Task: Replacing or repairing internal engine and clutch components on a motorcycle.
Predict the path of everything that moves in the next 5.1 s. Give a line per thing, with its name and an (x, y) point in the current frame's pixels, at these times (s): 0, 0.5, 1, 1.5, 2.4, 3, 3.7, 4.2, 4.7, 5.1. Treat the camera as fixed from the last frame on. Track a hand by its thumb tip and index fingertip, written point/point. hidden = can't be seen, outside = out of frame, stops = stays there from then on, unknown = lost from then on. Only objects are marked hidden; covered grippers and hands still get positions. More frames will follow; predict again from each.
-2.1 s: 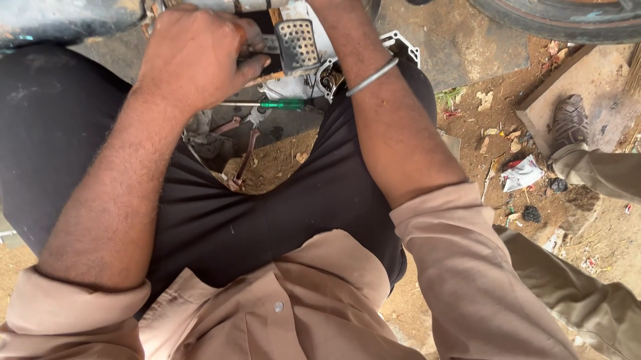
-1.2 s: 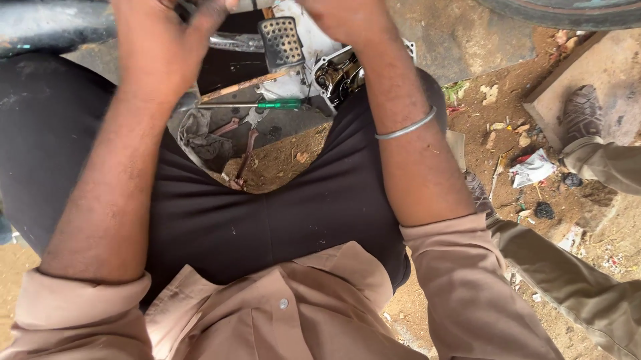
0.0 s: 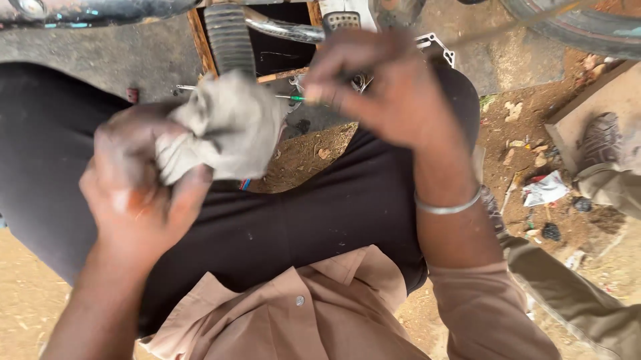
grey cloth rag: (225, 125) (285, 119) (236, 123) (228, 130) (302, 154) (348, 140) (331, 160) (314, 166) (248, 55) (260, 104)
hacksaw blade: (486, 37) (412, 55) (369, 120) (332, 175) (364, 127) (376, 117) (378, 125) (375, 126) (515, 49) (553, 8)
left hand: (222, 158)/(198, 133) (290, 132)/(283, 119) (224, 99)/(231, 110) (236, 99)/(239, 96) (319, 155)/(319, 117) (335, 136)/(329, 130) (320, 142)/(323, 132) (333, 166)/(322, 127) (302, 121)/(325, 98) (359, 106)/(353, 99)
right hand: (308, 81)/(317, 74) (309, 104)/(316, 95) (370, 76)/(363, 61) (317, 157)/(288, 118) (357, 92)/(355, 125) (359, 114)/(366, 117) (367, 123)/(367, 125) (365, 134)/(374, 132) outside (506, 47)/(475, 18)

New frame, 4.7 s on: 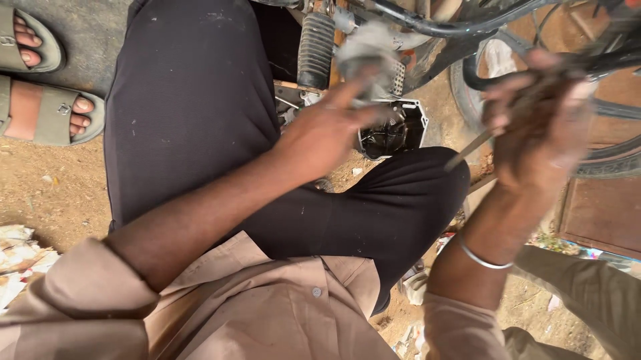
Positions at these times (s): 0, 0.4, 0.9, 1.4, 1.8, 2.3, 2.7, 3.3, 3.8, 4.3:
grey cloth rag: (366, 55) (320, 100) (290, 130) (290, 130) hidden hidden hidden hidden hidden hidden
hacksaw blade: (521, 108) (546, 91) (581, 66) (622, 37) (491, 33) (403, 30) hidden hidden hidden hidden
left hand: (352, 122)/(384, 108) (380, 129)/(378, 122) (346, 143)/(348, 136) (365, 134)/(363, 119) (369, 102)/(370, 86) (396, 60)/(379, 18) (410, 19)/outside (407, 25)/outside stops
right hand: (586, 90)/(524, 75) (521, 104)/(502, 84) (435, 88)/(433, 80) (585, 56)/(604, 30) outside (412, 33)/(408, 22) (412, 14)/(413, 10) (414, 19)/(415, 10) stops

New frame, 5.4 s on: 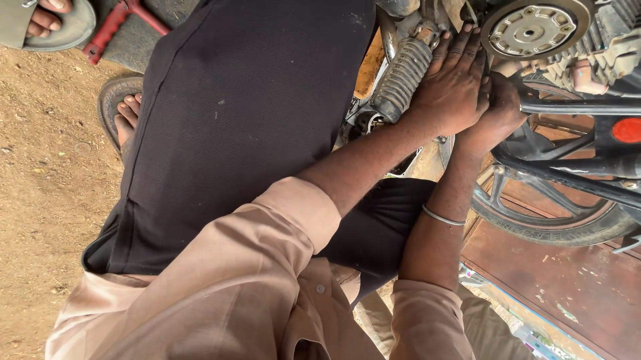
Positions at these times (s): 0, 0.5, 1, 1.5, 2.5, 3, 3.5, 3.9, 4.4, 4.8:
left hand: (486, 84)/(477, 46) (490, 89)/(478, 43) (490, 86)/(477, 39) (489, 82)/(472, 35) (497, 94)/(476, 47) (488, 81)/(469, 46) (494, 85)/(470, 47) stops

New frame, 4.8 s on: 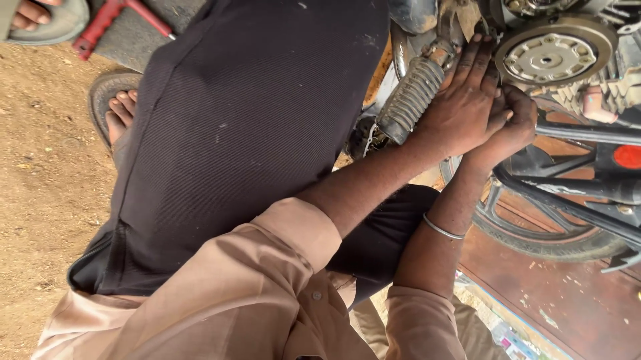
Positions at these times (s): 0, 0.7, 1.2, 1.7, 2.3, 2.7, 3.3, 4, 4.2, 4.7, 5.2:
left hand: (507, 110)/(491, 54) (510, 108)/(493, 53) (509, 100)/(488, 53) (511, 97)/(489, 43) (511, 100)/(488, 48) (511, 100)/(488, 47) (510, 96)/(485, 46) (510, 99)/(484, 45) (510, 100)/(483, 47) (502, 90)/(483, 52) (502, 90)/(486, 54)
right hand: (498, 90)/(506, 89) (501, 86)/(510, 82) (497, 81)/(506, 77) (499, 82)/(505, 73) (495, 83)/(504, 78) (494, 82)/(504, 77) (495, 81)/(502, 78) (492, 82)/(502, 78) (492, 83)/(500, 78) (500, 82)/(510, 72) (498, 74)/(506, 69)

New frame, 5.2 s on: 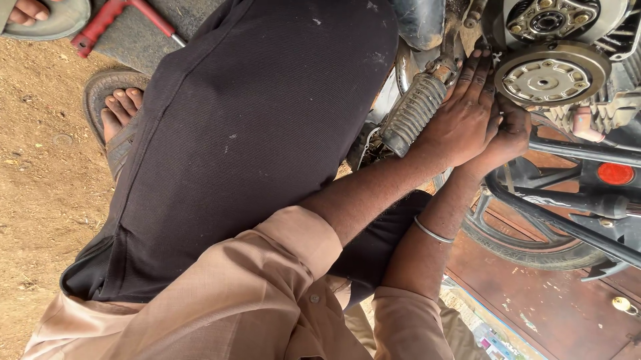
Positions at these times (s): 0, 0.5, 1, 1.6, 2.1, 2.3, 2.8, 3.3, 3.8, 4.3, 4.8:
hacksaw blade: (499, 108) (501, 115) (501, 115) (500, 114) (499, 114) (500, 116) (500, 121) (495, 123) (498, 126) stops
left hand: (498, 116)/(484, 81) (501, 116)/(484, 74) (497, 113)/(484, 66) (504, 122)/(490, 71) (505, 123)/(488, 73) (503, 120)/(487, 71) (501, 114)/(486, 65) (501, 108)/(484, 60) stops
right hand: (495, 100)/(503, 96) (494, 99)/(501, 95) (490, 99)/(498, 90) (493, 102)/(501, 98) (492, 101)/(499, 96) (492, 101)/(499, 97) (491, 97)/(499, 89) (487, 94)/(491, 88) (490, 96)/(496, 88) stops

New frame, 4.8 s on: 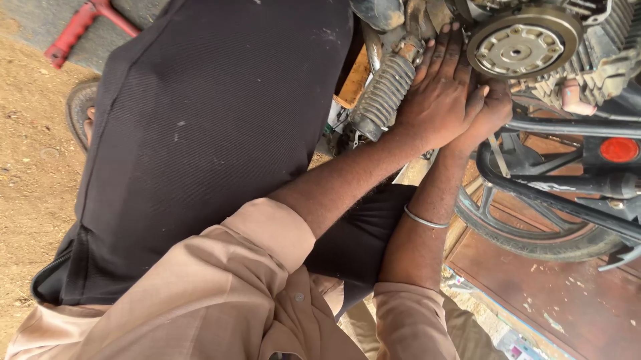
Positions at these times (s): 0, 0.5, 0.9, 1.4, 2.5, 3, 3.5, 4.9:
hacksaw blade: (485, 110) (486, 111) (483, 111) (481, 117) hidden hidden (474, 152) (469, 146)
left hand: (485, 89)/(460, 40) (483, 85)/(460, 40) (485, 85)/(460, 38) (481, 88)/(459, 44) (447, 100)/(429, 99) (423, 93)/(410, 96) (441, 91)/(427, 91) (459, 82)/(442, 75)

